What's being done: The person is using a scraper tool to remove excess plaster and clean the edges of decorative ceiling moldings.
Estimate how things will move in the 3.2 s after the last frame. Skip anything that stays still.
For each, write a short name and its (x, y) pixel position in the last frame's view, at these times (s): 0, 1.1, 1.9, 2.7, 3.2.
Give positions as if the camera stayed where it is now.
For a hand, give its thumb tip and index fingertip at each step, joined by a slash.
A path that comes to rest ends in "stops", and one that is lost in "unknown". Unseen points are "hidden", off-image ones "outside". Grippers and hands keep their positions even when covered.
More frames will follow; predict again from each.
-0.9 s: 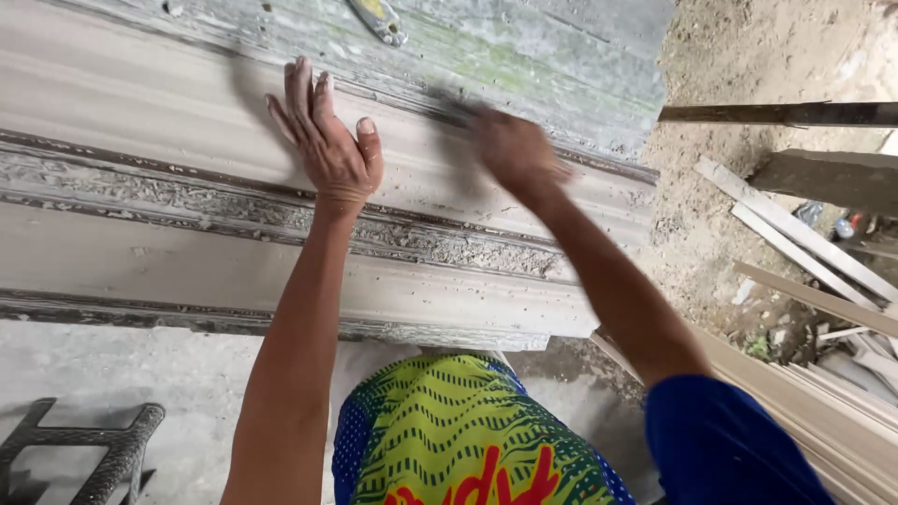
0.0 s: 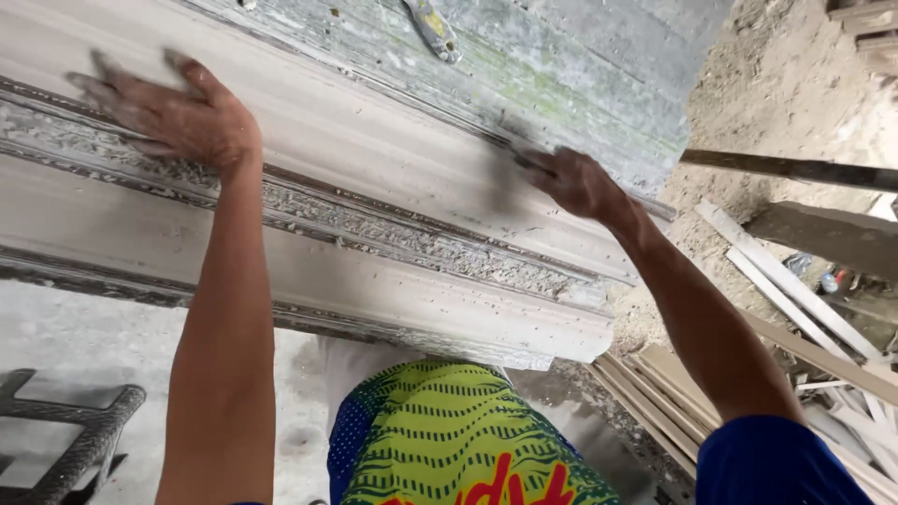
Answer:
small dark metal scraper: (525, 157) (461, 144) (348, 97) (298, 83) outside
left hand: (185, 62)/(104, 47) (200, 69)/(124, 70) (202, 61)/(120, 43) outside outside
right hand: (540, 176)/(527, 162) (452, 152)/(442, 125) (333, 109)/(341, 86) (285, 89)/(291, 59) outside

